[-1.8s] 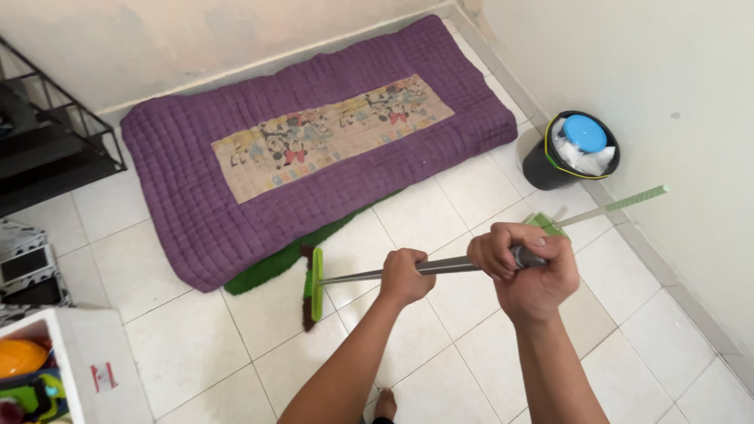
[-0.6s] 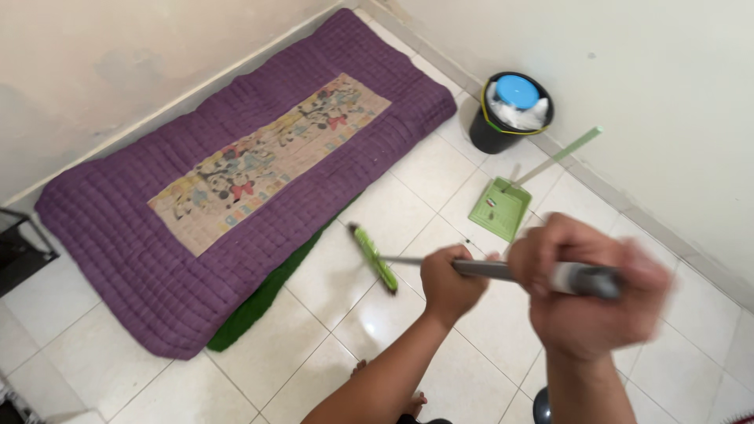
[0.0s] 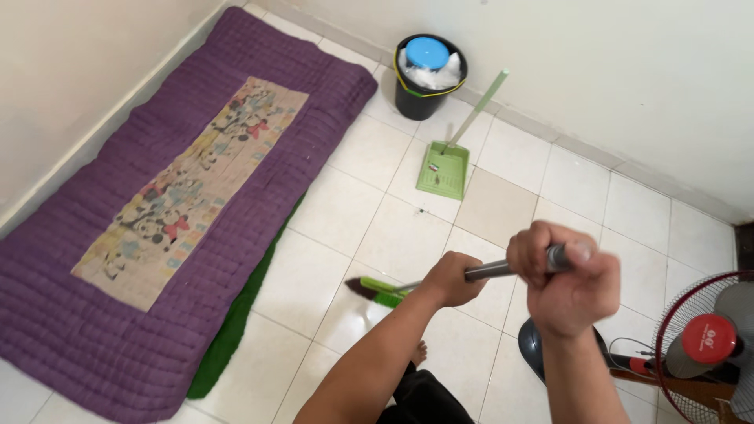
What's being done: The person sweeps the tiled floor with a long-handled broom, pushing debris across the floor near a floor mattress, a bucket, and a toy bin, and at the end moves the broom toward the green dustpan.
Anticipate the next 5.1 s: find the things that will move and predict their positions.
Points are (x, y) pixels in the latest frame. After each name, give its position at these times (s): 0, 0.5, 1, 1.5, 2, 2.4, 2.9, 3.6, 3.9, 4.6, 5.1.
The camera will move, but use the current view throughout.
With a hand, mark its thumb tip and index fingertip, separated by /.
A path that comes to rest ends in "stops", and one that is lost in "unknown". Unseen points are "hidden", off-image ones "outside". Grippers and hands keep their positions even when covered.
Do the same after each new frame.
green broom with long gray handle: (418, 285) (451, 243) (473, 224) (414, 254) (422, 252) (482, 222) (449, 203) (547, 186) (537, 148) (459, 84) (507, 57)
left hand: (483, 276)/(469, 286) (487, 258)/(473, 268) (498, 243)/(484, 248) (471, 257)/(438, 264) (450, 251)/(445, 255) (506, 223)/(498, 232) (453, 222)/(450, 223) (549, 192)/(543, 199) (541, 166)/(535, 175) (482, 121)/(464, 129) (528, 99)/(511, 109)
right hand: (582, 246)/(548, 271) (550, 299)/(533, 299) (576, 271)/(547, 275) (609, 217)/(564, 235) (583, 211)/(561, 235) (639, 180)/(616, 205) (592, 185)/(578, 207) (687, 121)/(665, 147) (703, 98)/(687, 125) (553, 47)/(547, 64) outside/(614, 25)

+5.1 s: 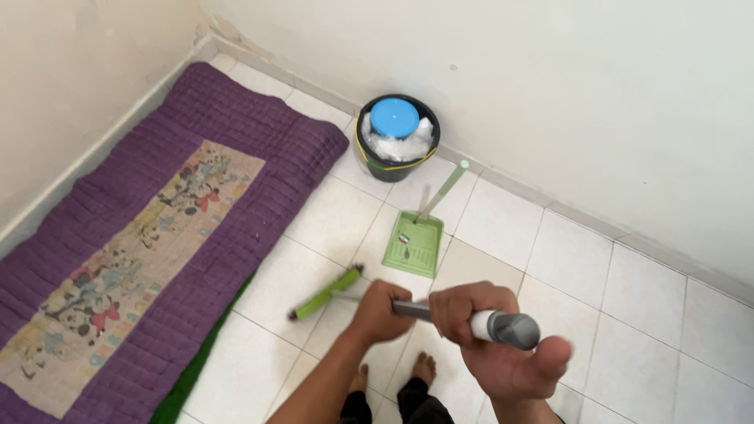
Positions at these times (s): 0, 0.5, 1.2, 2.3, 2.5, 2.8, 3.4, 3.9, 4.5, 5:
green broom with long gray handle: (357, 298) (381, 210) (394, 269) (355, 226) (357, 258) (417, 248) (367, 257) (374, 264) (293, 217) (184, 160)
left hand: (423, 303)/(399, 316) (401, 237)/(393, 227) (453, 232)/(440, 237) (406, 228)/(395, 225) (424, 233)/(406, 238) (430, 247)/(415, 260) (415, 257)/(412, 261) (419, 255)/(414, 266) (351, 198)/(351, 210) (280, 165)/(278, 164)
right hand: (578, 334)/(473, 332) (411, 274)/(408, 271) (479, 166)/(493, 204) (408, 207)/(421, 233) (422, 183)/(432, 218) (422, 186)/(439, 224) (409, 265)/(430, 285) (423, 238)/(450, 261) (327, 148)/(332, 172) (156, 98)/(201, 128)

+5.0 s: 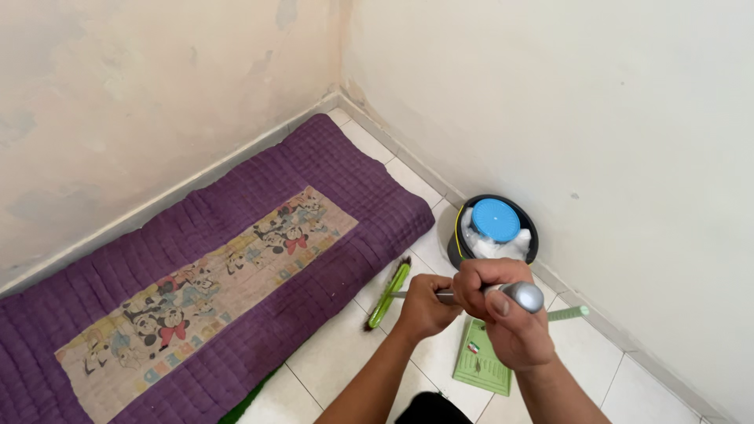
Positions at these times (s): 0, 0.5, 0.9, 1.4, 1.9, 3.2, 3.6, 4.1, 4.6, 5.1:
green broom with long gray handle: (403, 294) (418, 207) (423, 127) (436, 66) (397, 41) (436, 85) (440, 72) (447, 83) (493, 106) (515, 132)
left hand: (466, 306)/(461, 301) (461, 252)/(449, 247) (459, 165)/(440, 175) (467, 102)/(451, 115) (419, 80)/(412, 81) (469, 115)/(458, 116) (476, 106)/(466, 108) (475, 117)/(466, 118) (522, 144)/(514, 144) (536, 179)/(526, 177)
right hand: (498, 303)/(486, 311) (457, 270)/(438, 249) (495, 124)/(449, 141) (464, 41)/(479, 74) (422, 46)/(436, 46) (476, 57)/(484, 73) (504, 51)/(504, 68) (503, 77)/(512, 90) (557, 89)/(563, 103) (594, 105)/(588, 124)

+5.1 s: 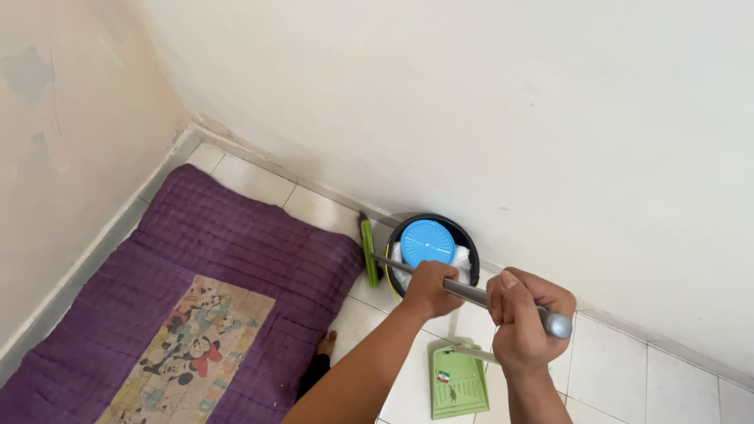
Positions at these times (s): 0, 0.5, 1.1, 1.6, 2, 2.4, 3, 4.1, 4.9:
green broom with long gray handle: (409, 269) (430, 356) outside outside outside outside outside outside outside
left hand: (458, 292)/(444, 294) (481, 359)/(470, 364) (445, 389)/(433, 405) outside outside outside outside outside outside
right hand: (512, 280)/(510, 320) (563, 382)/(550, 418) outside outside outside outside outside outside outside

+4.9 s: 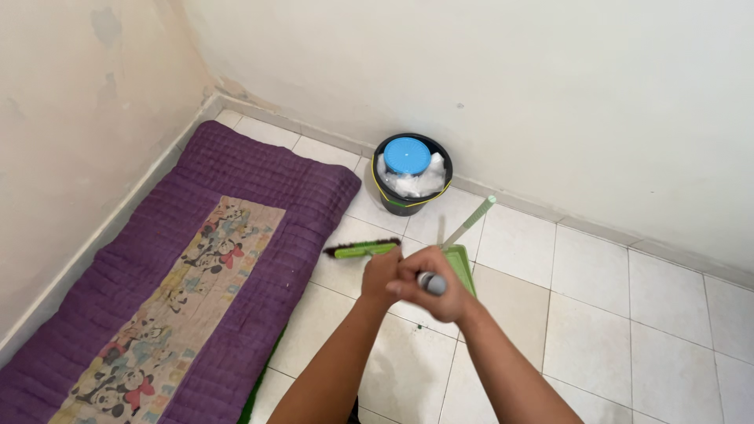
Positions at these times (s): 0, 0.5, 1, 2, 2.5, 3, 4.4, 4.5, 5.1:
green broom with long gray handle: (372, 253) (374, 350) (384, 388) outside outside outside outside outside outside
left hand: (414, 267)/(400, 267) (429, 320)/(420, 317) (445, 346)/(440, 347) (420, 407)/(418, 402) outside outside outside outside outside
right hand: (393, 290)/(429, 291) (441, 313)/(472, 338) (465, 396)/(484, 422) outside outside outside outside outside outside

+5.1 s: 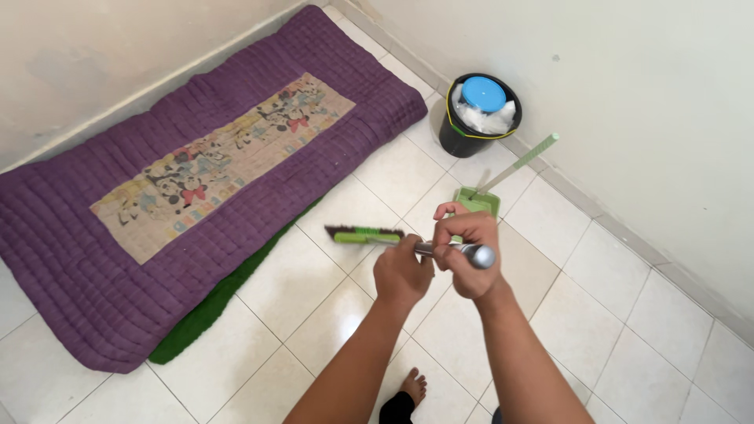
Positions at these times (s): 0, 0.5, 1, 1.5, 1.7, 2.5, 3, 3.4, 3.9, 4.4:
green broom with long gray handle: (395, 243) (357, 261) (335, 268) (396, 304) (423, 321) (471, 258) (481, 289) (472, 301) (362, 312) (329, 298)
left hand: (430, 253)/(420, 249) (422, 248)/(413, 254) (383, 267)/(374, 271) (454, 298)/(437, 299) (482, 318)/(463, 316) (491, 290)/(490, 275) (519, 311)/(500, 311) (526, 330)/(509, 319) (432, 314)/(408, 323) (389, 282)/(372, 296)
right hand: (448, 252)/(453, 261) (448, 250)/(455, 275) (398, 302)/(422, 323) (491, 340)/(524, 355) (530, 347)/(564, 364) (535, 305)/(528, 328) (594, 332)/(570, 358) (639, 343)/(598, 368) (530, 374)/(513, 383) (442, 284)/(447, 310)

